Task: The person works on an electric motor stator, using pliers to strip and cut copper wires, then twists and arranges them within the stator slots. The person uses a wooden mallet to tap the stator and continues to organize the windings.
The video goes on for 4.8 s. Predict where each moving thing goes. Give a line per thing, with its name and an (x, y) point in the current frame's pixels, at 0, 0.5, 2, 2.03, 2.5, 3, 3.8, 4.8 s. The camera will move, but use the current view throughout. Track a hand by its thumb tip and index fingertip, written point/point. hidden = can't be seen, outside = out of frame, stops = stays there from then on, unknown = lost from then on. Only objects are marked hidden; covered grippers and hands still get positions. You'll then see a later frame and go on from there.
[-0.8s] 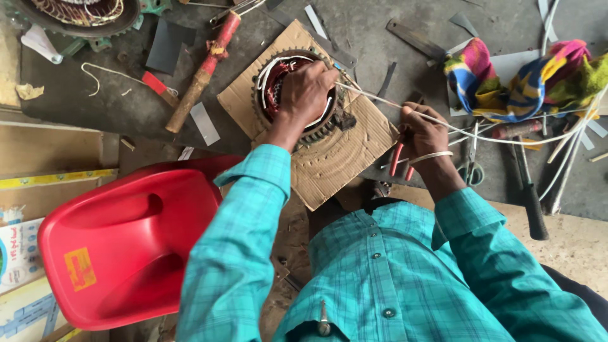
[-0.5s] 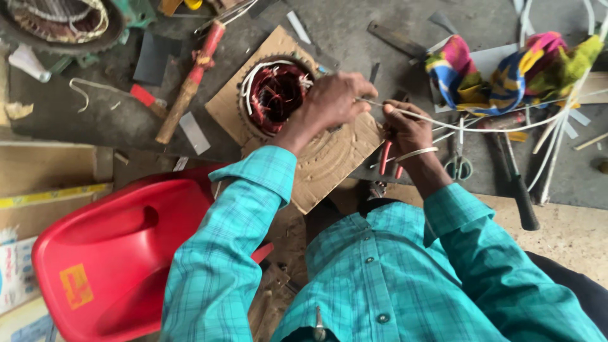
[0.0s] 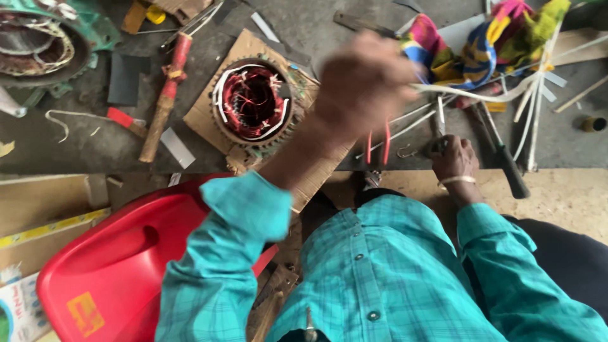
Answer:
long white insulating sleeve: (470, 94) (430, 102) (447, 99) (449, 101) (456, 117) (462, 116) (465, 86) (465, 86)
green-handled scissors: (441, 131) (441, 163) (450, 168) (451, 165) (443, 138) (423, 153) (441, 111) (441, 111)
short white sleeve piece: hidden hidden hidden hidden hidden hidden (348, 184) (394, 165)
left hand: (411, 93)/(408, 81) (409, 122)/(408, 122) (379, 138)/(387, 157) (378, 140)/(385, 160) (373, 158)/(371, 174) (417, 145)/(418, 146) (341, 173)/(337, 174) (263, 129)/(271, 105)
right hand: (428, 148)/(442, 135) (448, 172)/(448, 159) (472, 180)/(446, 167) (472, 176)/(448, 164) (454, 162)/(445, 141) (433, 179)/(428, 152) (391, 182)/(386, 155) (374, 163)/(362, 153)

